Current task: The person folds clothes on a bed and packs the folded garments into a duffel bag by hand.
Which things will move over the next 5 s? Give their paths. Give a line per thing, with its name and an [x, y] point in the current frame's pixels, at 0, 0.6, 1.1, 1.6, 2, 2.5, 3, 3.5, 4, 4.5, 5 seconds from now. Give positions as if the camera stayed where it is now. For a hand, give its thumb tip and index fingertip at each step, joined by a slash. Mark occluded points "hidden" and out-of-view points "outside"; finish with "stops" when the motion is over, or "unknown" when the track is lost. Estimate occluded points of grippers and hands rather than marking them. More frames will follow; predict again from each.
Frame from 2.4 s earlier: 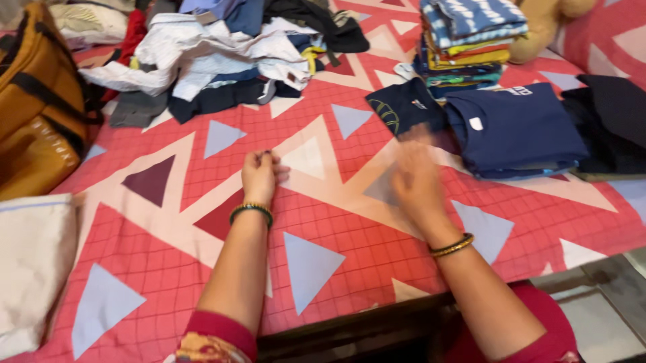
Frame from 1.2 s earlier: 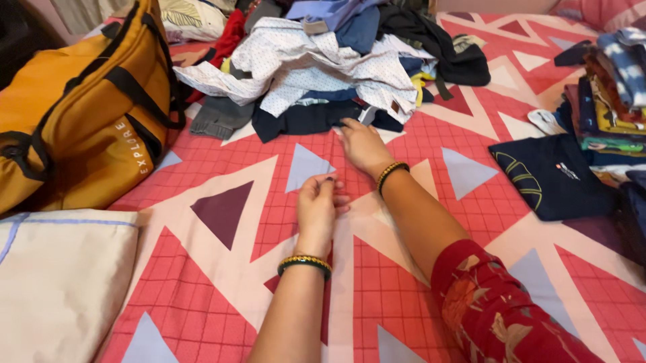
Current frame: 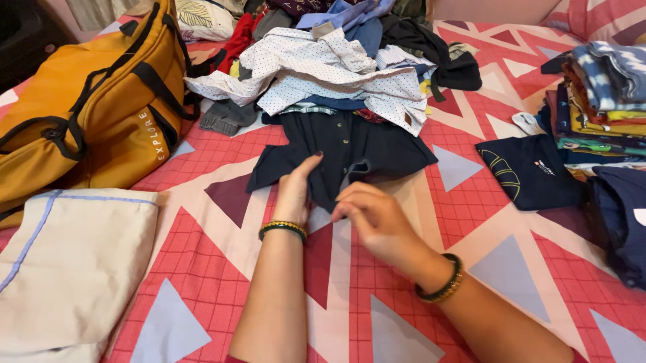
dark navy button-up shirt: [338, 153] [401, 190] [473, 168] [461, 209] [382, 214] [383, 223] [383, 241] [398, 276] [413, 327] [423, 340] [398, 302]
left hand: [318, 157]/[321, 160] [415, 239]/[419, 219] [365, 221]/[343, 155] [279, 208]/[279, 166] [284, 172]/[229, 157] [302, 192]/[290, 179] [260, 215]/[272, 209] [254, 256]/[257, 241] [274, 349]/[264, 296] [348, 321]/[317, 276] [355, 326]/[318, 282]
right hand: [345, 208]/[342, 222] [396, 188]/[395, 151] [491, 141]/[467, 122] [576, 146]/[552, 122] [484, 174]/[487, 170] [469, 211]/[469, 221] [474, 258]/[464, 257] [534, 267]/[524, 269] [560, 341]/[560, 325] outside/[407, 316] [516, 278]/[533, 248]

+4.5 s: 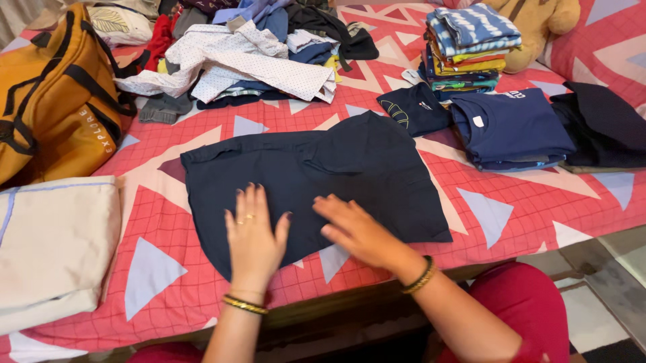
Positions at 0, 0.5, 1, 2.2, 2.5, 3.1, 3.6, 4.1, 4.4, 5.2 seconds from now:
left hand: [284, 216]/[256, 189] [293, 224]/[261, 201] [288, 221]/[259, 197] [271, 210]/[243, 187] [271, 212]/[244, 189] [276, 158]/[260, 147] [246, 153]/[231, 137] [229, 149]/[211, 140] [233, 149]/[212, 140] [194, 138]/[194, 133]
right hand: [330, 228]/[323, 202] [406, 175]/[416, 154] [359, 145]/[351, 150] [285, 174]/[276, 140] [347, 135]/[350, 115] [334, 148]/[329, 132] [277, 162]/[262, 146] [305, 124]/[305, 103] [282, 171]/[271, 148] [353, 107]/[355, 100]

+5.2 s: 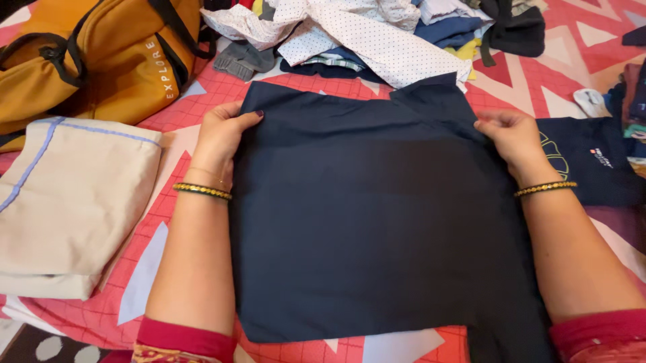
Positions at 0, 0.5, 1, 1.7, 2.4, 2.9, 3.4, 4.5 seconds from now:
dark navy button-up shirt: [378, 217] [375, 221] [397, 242] [398, 249] [403, 245] [402, 246] [400, 241] [398, 223]
left hand: [258, 115]/[261, 108] [268, 111]/[267, 107] [250, 156]/[256, 152] [298, 199]/[296, 190] [310, 217]/[311, 180] [299, 199]/[309, 181] [386, 201]/[376, 160] [318, 198]/[279, 163]
right hand: [478, 122]/[483, 111] [467, 127]/[473, 123] [530, 157]/[530, 148] [510, 169]/[524, 139] [532, 163]/[531, 160] [526, 156]/[536, 143] [414, 202]/[413, 163] [520, 244]/[547, 207]

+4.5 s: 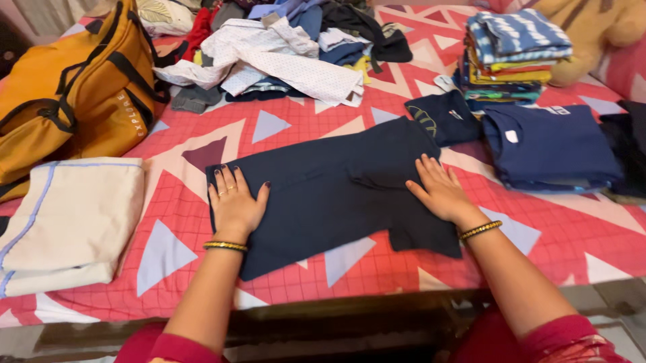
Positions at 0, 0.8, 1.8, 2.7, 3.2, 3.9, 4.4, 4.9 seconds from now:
dark navy button-up shirt: [328, 192] [334, 200] [332, 182] [328, 183] [318, 193] [357, 237] [366, 239] [366, 245]
left hand: [266, 185]/[233, 167] [274, 277]/[284, 240] [244, 204]/[242, 202] [288, 202]/[279, 185] [293, 228]/[292, 198] [282, 286]/[304, 251] [274, 253]/[253, 237] [270, 248]/[245, 248]
right hand: [410, 186]/[422, 160] [470, 248]/[434, 228] [434, 148]/[429, 150] [391, 171]/[391, 156] [406, 212]/[392, 180] [483, 247]/[453, 223] [425, 234]/[430, 204] [403, 243]/[413, 213]

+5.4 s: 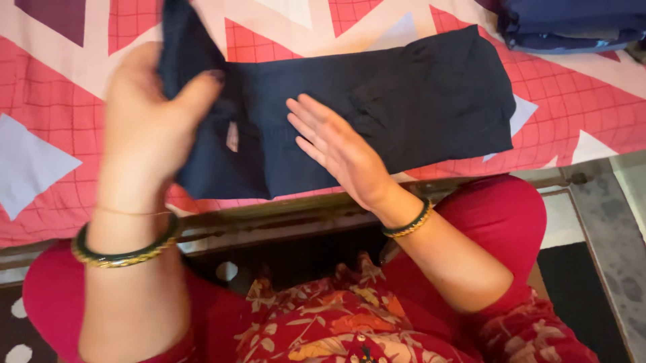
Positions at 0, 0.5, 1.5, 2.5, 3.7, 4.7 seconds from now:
dark navy button-up shirt: [338, 111] [373, 112] [371, 115] [462, 105] [432, 96] [462, 86]
left hand: [213, 79]/[202, 58] [305, 100]/[291, 81] [263, 91]/[237, 57] [386, 71]/outside [424, 122]/[413, 63] [429, 97]/[396, 43]
right hand: [321, 127]/[296, 98] [366, 106]/[339, 98] [316, 125]/[332, 81] [480, 73]/[426, 42] [423, 84]/[436, 51] [475, 93]/[469, 76]

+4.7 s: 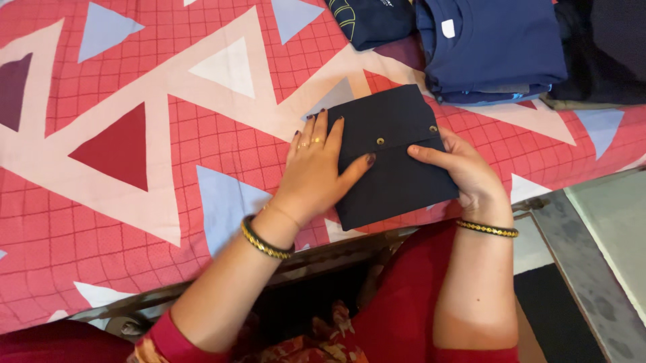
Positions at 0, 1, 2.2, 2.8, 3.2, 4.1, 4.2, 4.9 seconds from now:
dark navy button-up shirt: [389, 156] outside outside outside hidden hidden hidden hidden
white polka-dot shirt: hidden outside outside outside [67, 13] [143, 78] [149, 77] [211, 51]
left hand: [371, 159]/[336, 113] [277, 24]/[299, 28] [161, 21]/[199, 13] [163, 11]/[196, 1] [92, 23]/[69, 13] [37, 24]/[11, 20] [54, 22]/[13, 13] [136, 63]/[142, 52]
right hand: [413, 150]/[407, 133] outside [225, 41]/[218, 3] outside [236, 85]/[248, 77] [282, 117]/[280, 112] [293, 104]/[295, 105] outside

